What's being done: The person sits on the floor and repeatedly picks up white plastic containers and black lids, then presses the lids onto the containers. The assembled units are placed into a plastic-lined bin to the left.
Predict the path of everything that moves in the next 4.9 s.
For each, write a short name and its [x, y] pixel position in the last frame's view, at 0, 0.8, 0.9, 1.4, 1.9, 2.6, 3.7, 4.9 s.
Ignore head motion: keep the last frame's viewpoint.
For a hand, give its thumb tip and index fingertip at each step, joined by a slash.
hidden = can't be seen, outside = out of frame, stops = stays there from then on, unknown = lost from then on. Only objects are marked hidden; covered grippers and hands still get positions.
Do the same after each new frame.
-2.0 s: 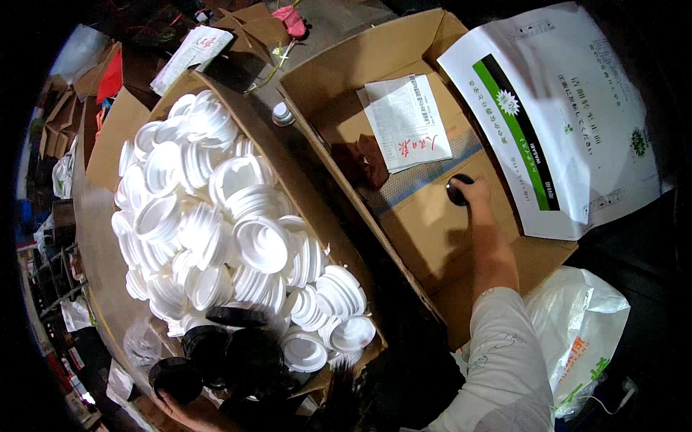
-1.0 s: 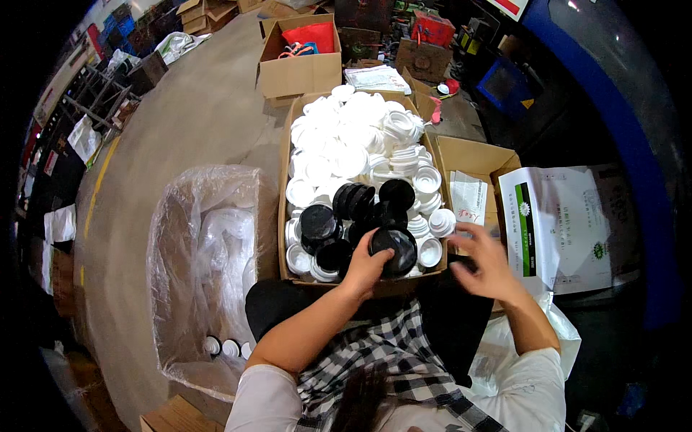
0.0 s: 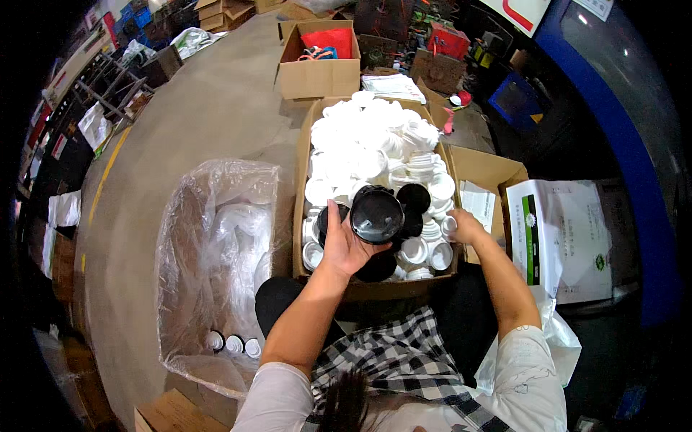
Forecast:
black round lid: [377, 216] [372, 214] [374, 214] [380, 221] [379, 222] [396, 213] [277, 330] hidden
white plastic container: [449, 226] [417, 199] [413, 200] [393, 214] [392, 216] [403, 217] [275, 328] hidden
left hand: [329, 202]/[373, 199] [334, 201]/[372, 203] [336, 203]/[370, 206] [358, 207]/[383, 218] [358, 208]/[383, 214] [408, 231]/[392, 207] [267, 327]/[264, 332] [343, 221]/[328, 221]
right hand: [452, 237]/[447, 214] [441, 197]/[421, 182] [429, 204]/[419, 185] [401, 233]/[407, 205] [399, 235]/[405, 206] [420, 186]/[400, 194] [440, 195]/[434, 196] [458, 178]/[464, 175]

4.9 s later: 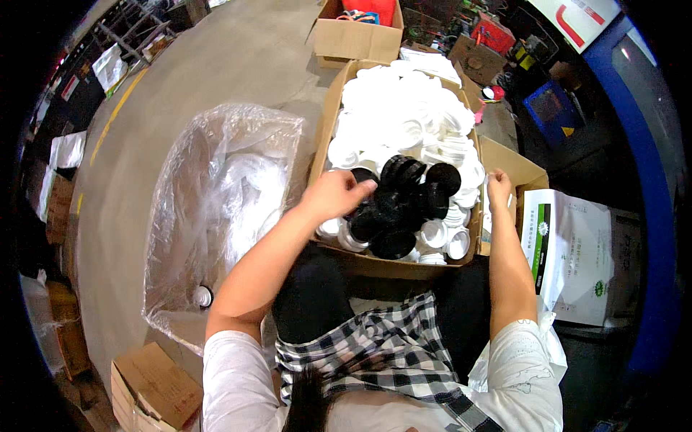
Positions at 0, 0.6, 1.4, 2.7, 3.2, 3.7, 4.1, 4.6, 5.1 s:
black round lid: [361, 183] [380, 202] [391, 189] [399, 187] [401, 189] [416, 192] [233, 166] [232, 291] [231, 284]
white plastic container: hidden [496, 155] [438, 189] [417, 194] [409, 194] [426, 200] [241, 170] [232, 289] [230, 283]
left hand: [369, 189]/[351, 186] [367, 204]/[374, 187] [347, 181]/[387, 171] [375, 187]/[387, 171] [402, 203]/[383, 179] [422, 209]/[402, 182] [243, 185]/[214, 174] [225, 287]/[219, 296] [245, 292]/[241, 284]
right hand: [488, 171]/[493, 169] [490, 153]/[497, 141] [427, 207]/[426, 163] [414, 215]/[423, 174] [405, 218]/[413, 177] [442, 166]/[419, 169] [464, 166]/[454, 150] [476, 175]/[467, 172] [507, 197]/[497, 194]

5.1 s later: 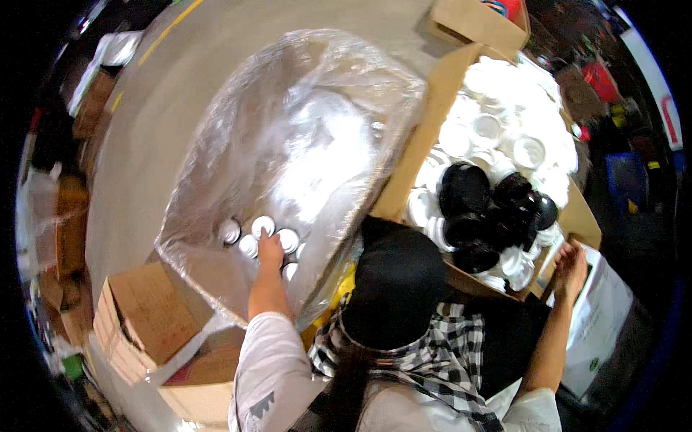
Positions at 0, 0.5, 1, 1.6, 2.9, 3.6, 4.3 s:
black round lid: hidden [486, 178] [492, 178] [512, 197] [506, 193] [519, 196] [532, 214]
white plastic container: hidden hidden [531, 215] [566, 210] [530, 203] [516, 202] [525, 219]
left hand: [279, 243]/[276, 232] [279, 188]/[271, 181] [518, 201]/[512, 183] [527, 229]/[547, 220] [531, 190]/[542, 186] [553, 209]/[556, 187] [560, 250]/[562, 203]
right hand: [582, 251]/[573, 242] [559, 221]/[561, 215] [545, 220]/[549, 215] [593, 218]/[592, 215] [563, 248]/[588, 224] [546, 252]/[570, 237] [597, 241]/[581, 201]

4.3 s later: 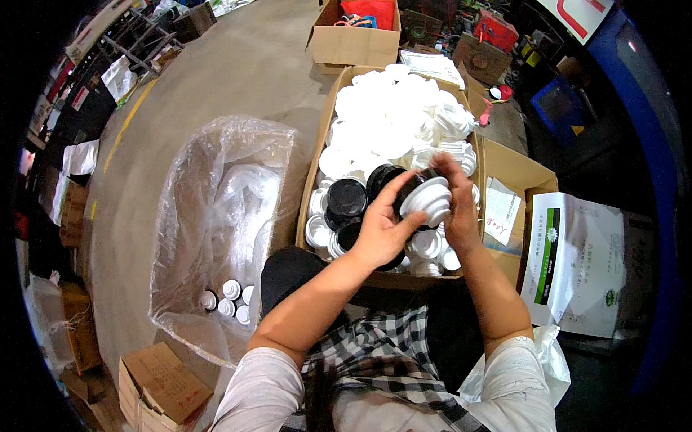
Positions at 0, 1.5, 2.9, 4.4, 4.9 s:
black round lid: [418, 194] [211, 278] stops
white plastic container: [426, 202] [211, 277] stops
black round lid: hidden hidden [371, 169] [391, 172] [401, 174]
white plastic container: hidden hidden [475, 174] [412, 179] [410, 180]
left hand: [426, 215]/[412, 171] [217, 297]/[218, 302] [354, 179]/[361, 166] [368, 166]/[397, 155] [377, 170]/[400, 158]
right hand: [467, 185]/[444, 157] [480, 182]/[469, 182] [483, 174]/[488, 172] [409, 207]/[424, 169] [403, 207]/[419, 174]

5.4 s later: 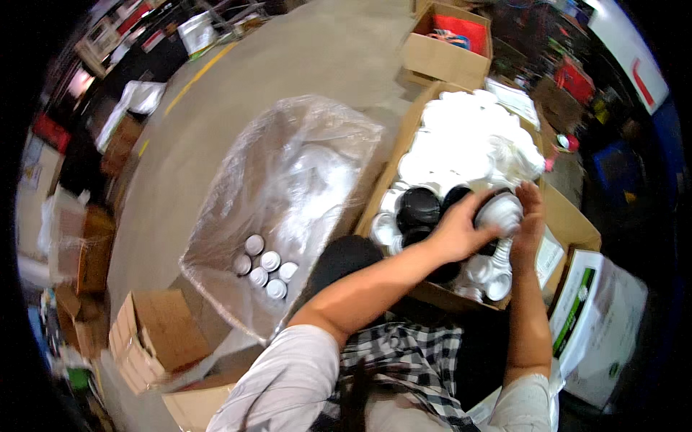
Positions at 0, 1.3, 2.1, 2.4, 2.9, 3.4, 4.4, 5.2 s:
black round lid: [494, 210] [268, 259] [324, 262] hidden hidden hidden hidden hidden
white plastic container: [501, 216] [273, 254] [325, 261] [323, 266] hidden hidden hidden hidden
black round lid: hidden hidden hidden hidden [421, 205] [412, 204] [479, 193] [483, 198]
white plastic container: hidden hidden hidden hidden hidden hidden [517, 208] [500, 206]
left hand: [498, 232]/[493, 190] [271, 255]/[260, 254] [325, 263]/[317, 260] [325, 271]/[321, 265] [309, 167]/[309, 163] [403, 194]/[389, 192] [444, 178]/[478, 178] [462, 193]/[481, 184]
right hand: [532, 209]/[522, 187] [507, 198]/[501, 194] [497, 252]/[495, 249] [502, 251]/[501, 249] [528, 200]/[530, 197] [482, 180]/[489, 166] [512, 225]/[506, 179] [478, 234]/[510, 195]

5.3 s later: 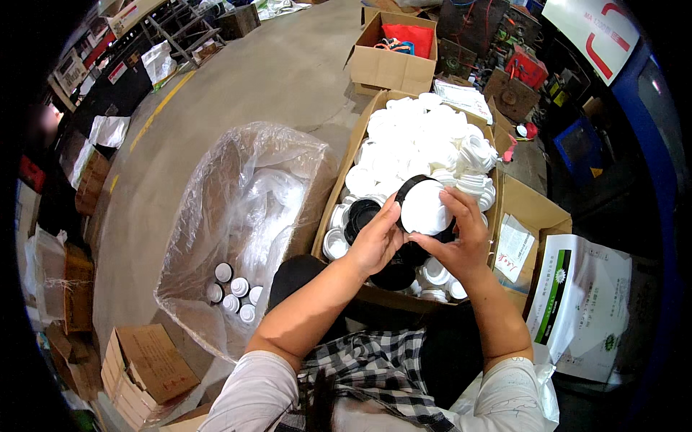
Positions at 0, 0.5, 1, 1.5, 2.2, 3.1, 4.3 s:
black round lid: [417, 201] [434, 221] [423, 214] [240, 275] [260, 280] stops
white plastic container: [426, 207] [441, 229] [425, 220] [237, 273] [260, 278] stops
black round lid: hidden hidden hidden hidden hidden [414, 187] [423, 203]
left hand: [396, 199]/[418, 188] [437, 242]/[429, 206] [423, 231]/[413, 197] [240, 270]/[240, 276] [259, 264]/[253, 262] [401, 181]/[406, 179] [389, 185]/[425, 189]
right hand: [417, 237]/[444, 194] [469, 203]/[446, 191] [468, 202]/[447, 182] [494, 194]/[485, 185] [500, 212]/[495, 207] [451, 200]/[454, 195] [481, 199]/[461, 190]

